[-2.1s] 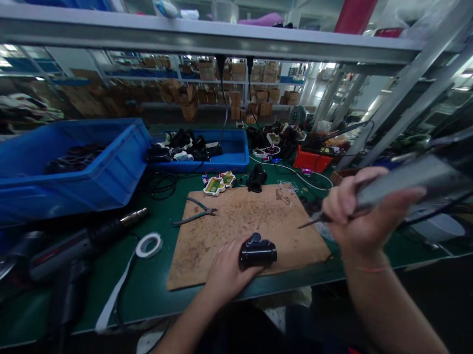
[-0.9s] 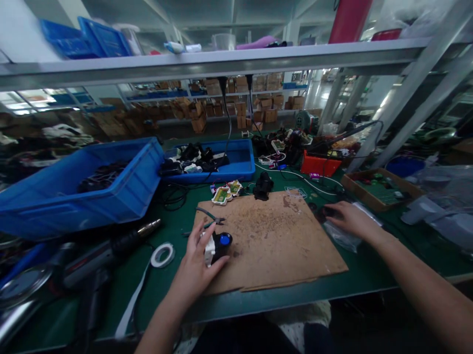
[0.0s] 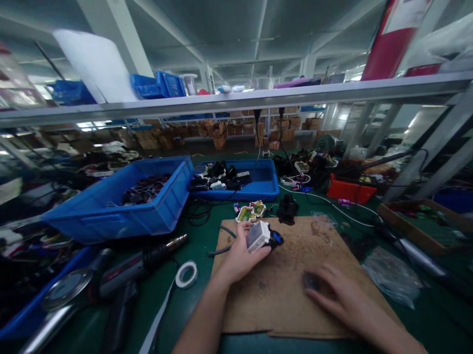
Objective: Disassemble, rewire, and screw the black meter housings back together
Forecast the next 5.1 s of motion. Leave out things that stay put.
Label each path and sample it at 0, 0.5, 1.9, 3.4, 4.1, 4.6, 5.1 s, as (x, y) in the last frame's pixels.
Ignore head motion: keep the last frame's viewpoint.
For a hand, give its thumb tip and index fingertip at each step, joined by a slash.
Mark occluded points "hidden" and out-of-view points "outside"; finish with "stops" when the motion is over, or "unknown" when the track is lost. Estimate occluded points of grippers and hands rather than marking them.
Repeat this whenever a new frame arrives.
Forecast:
black meter housing with white cover: (262, 237) (250, 226) (255, 234) stops
small black end cap: (311, 281) (272, 233) (272, 242) stops
left hand: (267, 248)/(253, 223) (251, 236)/(241, 219) (255, 232)/(250, 221) (254, 231)/(251, 227) (259, 237)/(247, 220) (253, 229)/(250, 225) (254, 230)/(250, 225)
right hand: (310, 286)/(303, 273) (275, 240)/(273, 225) (277, 254)/(273, 235) stops

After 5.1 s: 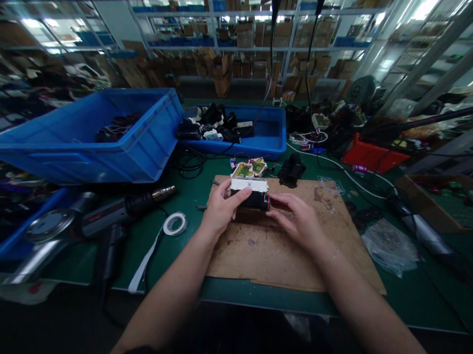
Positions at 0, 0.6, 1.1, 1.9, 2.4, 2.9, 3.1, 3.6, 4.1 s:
black meter housing with white cover: (250, 194) (260, 195) (251, 192) (260, 194) (254, 195) (260, 192) (252, 193) (278, 218) (254, 194)
left hand: (250, 189)/(245, 183) (264, 201)/(248, 182) (253, 190)/(243, 181) (264, 199)/(250, 182) (255, 189)/(248, 185) (262, 202)/(247, 181) (255, 188)/(244, 181) (268, 230)/(268, 198) (257, 189)/(246, 182)
right hand: (270, 215)/(269, 197) (278, 200)/(272, 222) (278, 211)/(273, 190) (281, 202)/(272, 193) (275, 213)/(268, 205) (279, 202)/(269, 206) (275, 212)/(269, 198) (276, 202)/(264, 211) (274, 212)/(267, 200)

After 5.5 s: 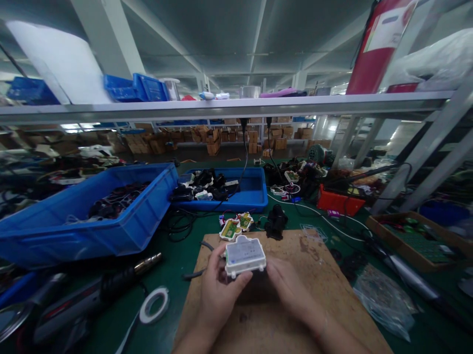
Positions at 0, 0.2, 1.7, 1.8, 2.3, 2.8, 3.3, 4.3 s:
black meter housing with white cover: (245, 259) (257, 276) (281, 307) (278, 299) (244, 256) (223, 243) (221, 242) (227, 244)
left hand: (247, 269)/(230, 246) (254, 295)/(242, 258) (267, 313)/(269, 267) (263, 305)/(272, 272) (226, 249)/(242, 254) (210, 243)/(220, 241) (209, 242)/(219, 247) (215, 242)/(225, 246)

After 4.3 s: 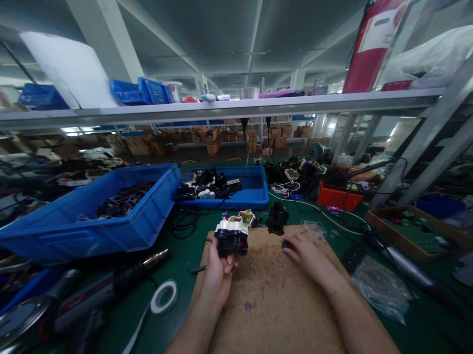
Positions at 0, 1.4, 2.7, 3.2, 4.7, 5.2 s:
black meter housing with white cover: (231, 238) (245, 242) (259, 251) (259, 251) (249, 246) (248, 248)
small black end cap: (287, 245) (263, 250) hidden hidden (264, 254) (267, 254)
left hand: (220, 236)/(229, 240) (227, 242)/(241, 252) (242, 255)/(243, 242) (241, 254)/(243, 243) (234, 240)/(240, 265) (236, 242)/(236, 269)
right hand: (287, 248)/(283, 240) (266, 261)/(263, 245) (271, 249)/(267, 275) (269, 254)/(259, 259) (262, 267)/(263, 250) (259, 273)/(265, 263)

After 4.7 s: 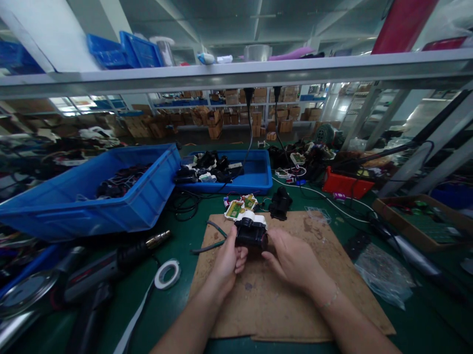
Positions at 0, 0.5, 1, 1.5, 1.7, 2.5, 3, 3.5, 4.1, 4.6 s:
black meter housing with white cover: (251, 231) (250, 233) (252, 234) (257, 237) (254, 229) (242, 173) (241, 173) (239, 170) (239, 170) hidden
open black meter housing: (279, 205) (279, 205) (279, 205) (279, 205) (279, 205) (279, 205) (279, 205) (279, 205) (281, 205) (238, 178)
left hand: (235, 225)/(241, 249) (237, 226)/(237, 253) (233, 236)/(240, 237) unknown
right hand: (264, 252)/(265, 235) (261, 257)/(266, 248) (272, 243)/(268, 249) (269, 244)/(267, 252) (278, 227)/(271, 256) (267, 241)/(268, 256) (264, 248)/(267, 261) (261, 248)/(263, 260) (261, 250)/(266, 262) (258, 264)/(262, 272)

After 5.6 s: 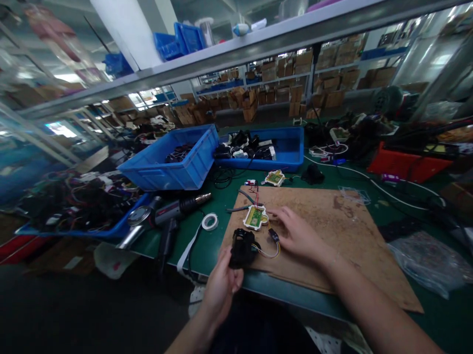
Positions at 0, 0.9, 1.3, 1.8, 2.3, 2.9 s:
open black meter housing: (243, 249) (206, 217) (219, 207) (254, 188) (234, 189) (228, 191)
white cover with wired green circuit board: (256, 217) (258, 226) (263, 255) (257, 259) stops
left hand: (235, 247)/(238, 247) (202, 220)/(196, 215) (213, 210)/(209, 204) (245, 189)/(242, 188) (227, 189)/(231, 188) (226, 193)/(228, 190)
right hand: (275, 232)/(267, 213) (266, 232)/(267, 231) (267, 275)/(265, 271) (290, 216)/(271, 208) (281, 227)/(266, 224) (273, 243)/(273, 241)

